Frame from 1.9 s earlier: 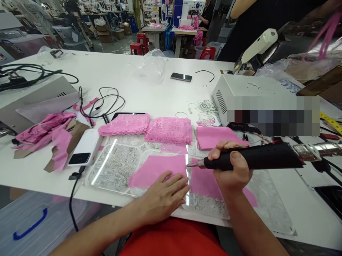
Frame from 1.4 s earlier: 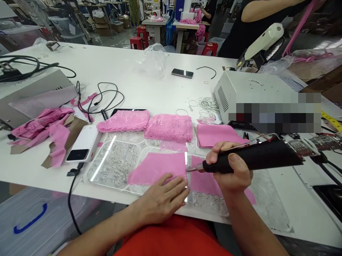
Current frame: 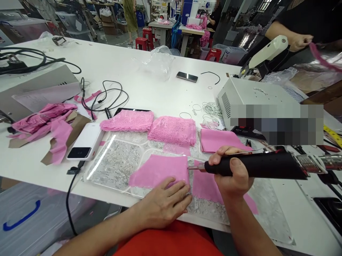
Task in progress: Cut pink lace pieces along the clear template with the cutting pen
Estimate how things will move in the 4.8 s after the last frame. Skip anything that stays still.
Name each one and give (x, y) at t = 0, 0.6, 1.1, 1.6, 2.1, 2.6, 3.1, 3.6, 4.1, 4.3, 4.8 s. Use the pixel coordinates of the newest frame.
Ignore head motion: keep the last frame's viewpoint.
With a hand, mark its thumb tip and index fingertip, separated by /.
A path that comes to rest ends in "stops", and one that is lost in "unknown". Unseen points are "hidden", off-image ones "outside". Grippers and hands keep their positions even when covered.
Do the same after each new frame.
black cutting pen with metal tip: (256, 165) (242, 155) (225, 153) (213, 150) (203, 150) (190, 146) (181, 150) (178, 152) (173, 158) (171, 157) (159, 169)
left hand: (186, 208)/(192, 198) (149, 185)/(157, 177) (139, 187)/(147, 179) (135, 190)/(144, 182) (133, 196)/(140, 187) (128, 199)/(134, 189) (128, 200)/(134, 190) (129, 200)/(134, 190) (127, 203)/(133, 193) (126, 204)/(132, 194) (125, 205)/(132, 196)
right hand: (231, 158)/(227, 155) (219, 147)/(217, 145) (204, 146)/(204, 145) (192, 143)/(192, 142) (183, 144)/(185, 143) (173, 141)/(174, 139) (165, 147)/(168, 144) (161, 149)/(163, 147) (156, 154)/(159, 151) (154, 155)/(158, 153) (143, 167)/(146, 161)

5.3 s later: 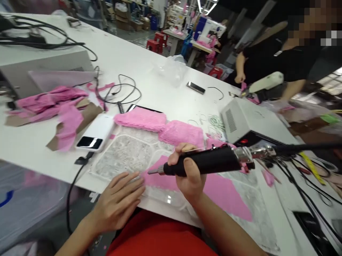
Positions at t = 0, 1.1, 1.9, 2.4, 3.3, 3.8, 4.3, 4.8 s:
black cutting pen with metal tip: (204, 161) (283, 175) (284, 174) (285, 181) (285, 184) (300, 190) (315, 196) (340, 206)
left hand: (135, 195)/(147, 190) (208, 194)/(211, 185) (207, 195)/(212, 188) (205, 211)/(210, 201) (206, 213)/(211, 201) (210, 224)/(210, 209) (206, 193)/(207, 185) (207, 187)/(209, 177)
right hand: (188, 159)/(186, 153) (262, 163)/(258, 160) (262, 164)/(258, 162) (263, 171)/(259, 168) (264, 178)/(256, 174) unknown

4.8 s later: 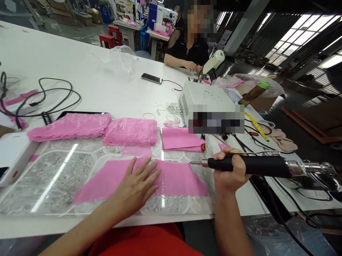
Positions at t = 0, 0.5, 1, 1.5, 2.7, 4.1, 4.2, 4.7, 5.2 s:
black cutting pen with metal tip: (250, 165) (254, 169) (251, 168) (248, 168) (240, 166) (246, 170) (246, 171) (298, 212) (291, 206)
left hand: (157, 183)/(161, 171) (185, 190)/(188, 179) (186, 188)/(189, 174) (187, 187)/(189, 174) (157, 182)/(162, 171) (108, 176)/(113, 181) (119, 183)/(123, 186) (185, 212)/(193, 200) (185, 211)/(191, 199)
right hand: (235, 157)/(230, 155) (240, 161)/(234, 157) (238, 160)/(233, 156) (234, 159)/(231, 155) (220, 157)/(220, 156) unknown

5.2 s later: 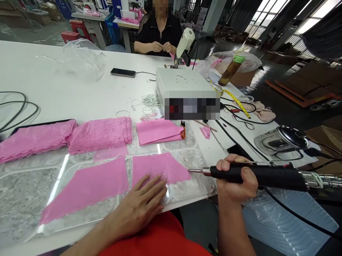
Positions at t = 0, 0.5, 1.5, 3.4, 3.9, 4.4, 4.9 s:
black cutting pen with metal tip: (260, 176) (257, 171) (238, 160) (209, 176) stops
pink fabric panel backed with lace: (158, 168) (158, 168) (158, 168) (113, 170) (99, 190) (99, 190) (24, 119)
pink fabric panel backed with lace: (90, 186) (90, 186) (90, 186) (90, 186) (86, 202) (87, 201) (5, 123)
left hand: (163, 204)/(170, 190) (163, 205)/(169, 192) (162, 207)/(168, 191) (80, 164)/(82, 166) (43, 222)/(48, 221) (38, 226)/(48, 225) outside
right hand: (244, 169)/(237, 165) (238, 164)/(232, 161) (218, 156)/(216, 152) (177, 194)/(179, 184) (122, 200)/(117, 192) (118, 193)/(122, 196) (35, 115)/(47, 117)

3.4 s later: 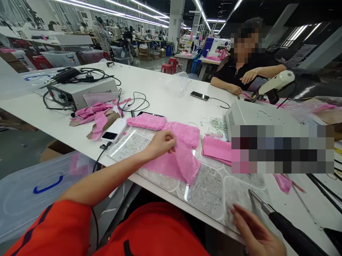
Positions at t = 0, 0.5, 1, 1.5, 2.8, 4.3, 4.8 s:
pink fabric panel backed with lace: (183, 156) (168, 164) (168, 165) (153, 105) (146, 119) stops
pink fabric panel backed with lace: (163, 165) (167, 166) (166, 166) (152, 106) hidden hidden hidden
sheer pink lace piece: hidden hidden hidden hidden (179, 136) (160, 156) (160, 156)
left hand: (175, 141)/(175, 142) (143, 161)/(145, 162) (141, 161)/(143, 165) (135, 104)/(136, 106) (169, 142)/(169, 141) (160, 136)/(160, 136) (163, 128)/(164, 130)
right hand: (232, 214)/(232, 208) (184, 181)/(181, 173) (182, 174)/(182, 178) (166, 106)/(167, 108) (189, 136)/(185, 133) (175, 137)/(173, 136) (171, 136)/(172, 131)

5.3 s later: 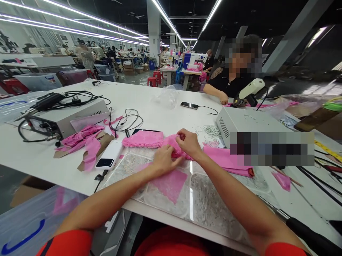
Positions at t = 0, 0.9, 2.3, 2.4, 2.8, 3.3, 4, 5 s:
sheer pink lace piece: (176, 145) (224, 192) (223, 192) (223, 192) hidden hidden hidden hidden
plain pink fabric piece: hidden (230, 156) (226, 156) (227, 156) (225, 189) (226, 192) stops
left hand: (182, 156)/(174, 155) (207, 195)/(213, 189) (217, 154)/(211, 156) (216, 157)/(211, 159) (202, 192)/(201, 196) (201, 201)/(200, 197) (200, 196)/(201, 201) (201, 198)/(200, 201)
right hand: (177, 138)/(176, 138) (253, 211)/(252, 207) (233, 162)/(229, 162) (237, 167)/(234, 167) (246, 209)/(236, 204) (248, 212)/(242, 211) (249, 216)/(240, 209) (248, 216)/(241, 210)

